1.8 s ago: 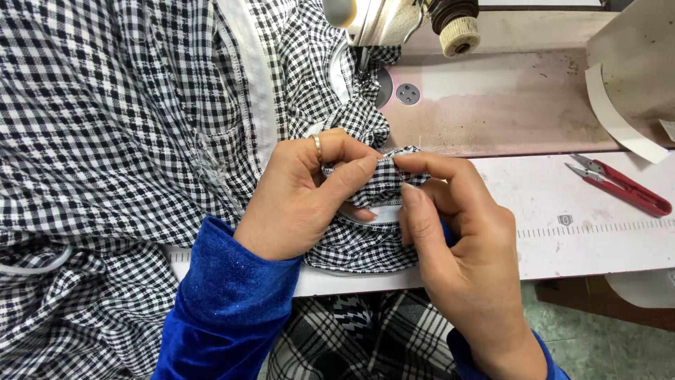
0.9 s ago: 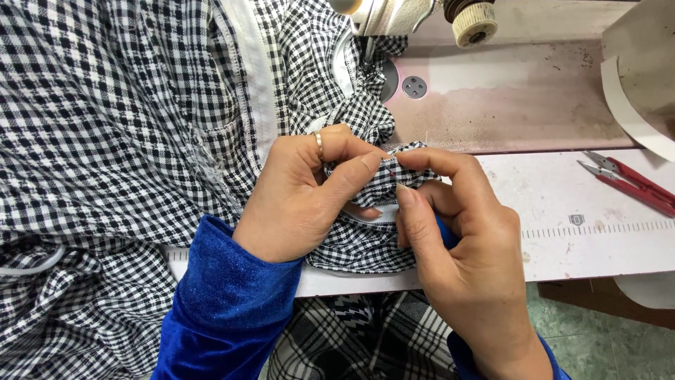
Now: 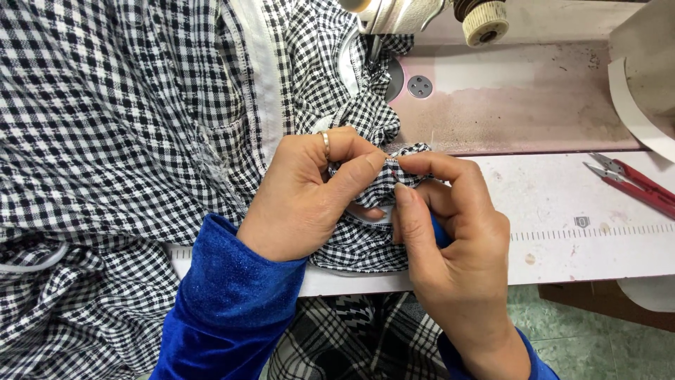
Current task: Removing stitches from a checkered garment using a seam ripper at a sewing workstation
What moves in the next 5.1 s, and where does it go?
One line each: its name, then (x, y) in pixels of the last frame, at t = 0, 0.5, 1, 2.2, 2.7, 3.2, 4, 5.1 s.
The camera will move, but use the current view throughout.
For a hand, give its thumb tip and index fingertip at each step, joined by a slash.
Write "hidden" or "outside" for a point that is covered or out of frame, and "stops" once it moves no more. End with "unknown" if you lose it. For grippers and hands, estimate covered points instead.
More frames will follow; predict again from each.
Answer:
blue seam ripper: (438, 229) (436, 230) hidden (469, 247) (458, 239) (458, 239) (455, 240) (461, 242)
left hand: (385, 160)/(384, 182) (386, 163)/(386, 188) (392, 171)/(397, 189) (393, 170)/(397, 178) (390, 167)/(397, 179) (388, 168)/(392, 183) (387, 167)/(386, 187) (388, 171)/(396, 187)
right hand: (403, 191)/(406, 167) (403, 192)/(408, 170) (414, 187)/(414, 176) (434, 198)/(415, 170) (417, 198)/(409, 170) stops

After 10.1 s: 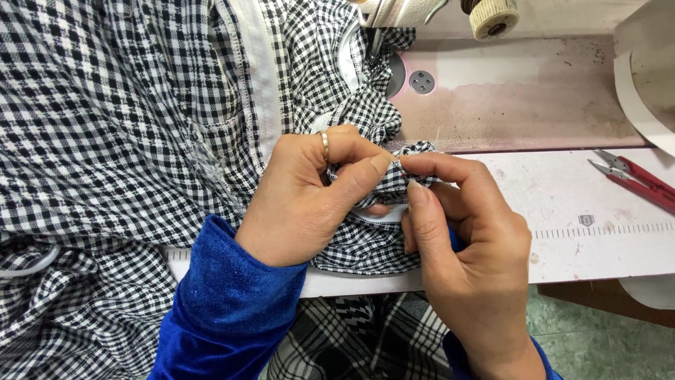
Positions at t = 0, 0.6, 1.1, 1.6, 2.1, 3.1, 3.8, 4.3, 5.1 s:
black and white checkered garment: (205, 142) (204, 143) (197, 138) (198, 139) (199, 138) (200, 138) (194, 137) (165, 140) (165, 140)
blue seam ripper: (454, 234) (449, 232) (455, 224) (462, 216) (452, 179) (490, 161) (592, 158) (657, 175) (592, 159)
red thread snips: (638, 179) (638, 179) (638, 179) (638, 179) (638, 179) (638, 179) (638, 179) (616, 171) (605, 143)
left hand: (389, 162)/(394, 182) (389, 162)/(394, 182) (397, 173)/(401, 176) (398, 175)/(396, 174) (395, 179)/(397, 176) (399, 182)/(404, 167) (417, 160)/(408, 160) (425, 111)/(418, 110) (461, 86)/(448, 96)
right hand: (415, 191)/(405, 166) (412, 186)/(406, 164) (454, 167)/(433, 157) (420, 186)/(417, 161) (415, 160)/(424, 163) (439, 137)/(441, 140) (561, 141)/(545, 143) (629, 194)/(632, 170) (598, 145)/(631, 165)

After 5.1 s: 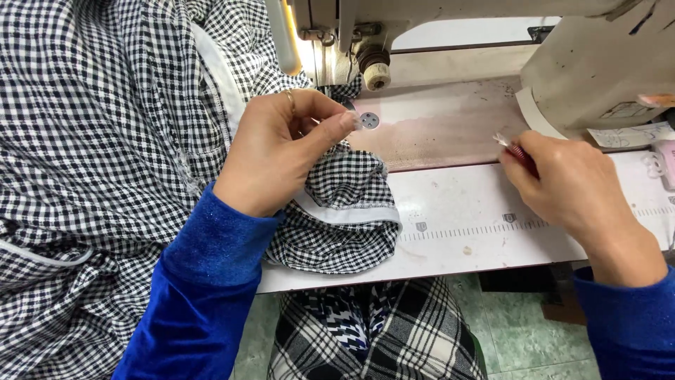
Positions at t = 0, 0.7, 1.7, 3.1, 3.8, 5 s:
black and white checkered garment: (174, 158) (174, 158) (182, 155) (191, 161) (193, 164) (196, 166)
blue seam ripper: (501, 167) (454, 158) (376, 160) hidden (372, 202) (371, 203)
red thread snips: (520, 156) hidden (461, 159) stops
left hand: (357, 118)/(353, 125) (188, 116)/(192, 90) (326, 152)/(333, 156) (322, 158)/(331, 168) (321, 159)/(331, 169) (326, 162)/(330, 174)
right hand: (506, 157)/(535, 170) (431, 164)/(453, 158) (341, 148)/(344, 136) (359, 162)/(344, 152) (343, 179)/(335, 159) (342, 177)/(334, 158)

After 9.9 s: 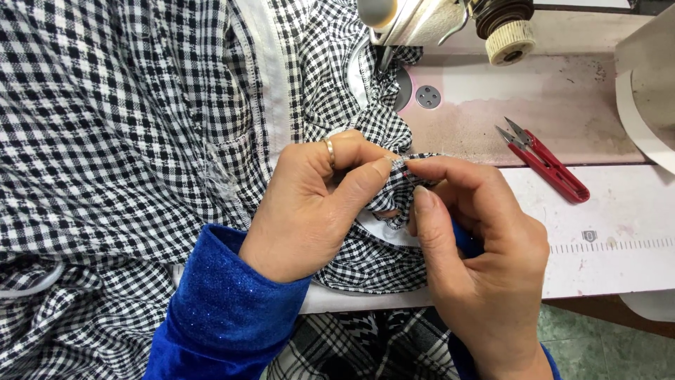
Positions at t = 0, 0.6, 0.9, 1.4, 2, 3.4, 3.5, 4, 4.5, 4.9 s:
blue seam ripper: (463, 236) (462, 239) (465, 240) (465, 240) (465, 239) (474, 202) (475, 199) (538, 175) (501, 233) (482, 239)
left hand: (389, 166)/(395, 185) (389, 163)/(397, 185) (391, 163)/(395, 185) (391, 164)/(393, 187) (389, 164)/(395, 183) (397, 177)/(398, 179) (399, 176)/(400, 174) (398, 182)/(405, 178) (398, 175)/(406, 174) (396, 173)/(404, 180)
right hand: (422, 195)/(418, 167) (425, 195)/(417, 166) (426, 196)/(418, 168) (425, 192)/(418, 168) (424, 194)/(415, 166) (475, 161)/(462, 144) (430, 179)/(434, 156) (491, 139)/(501, 147) (454, 183)/(426, 165) (435, 197)/(423, 171)

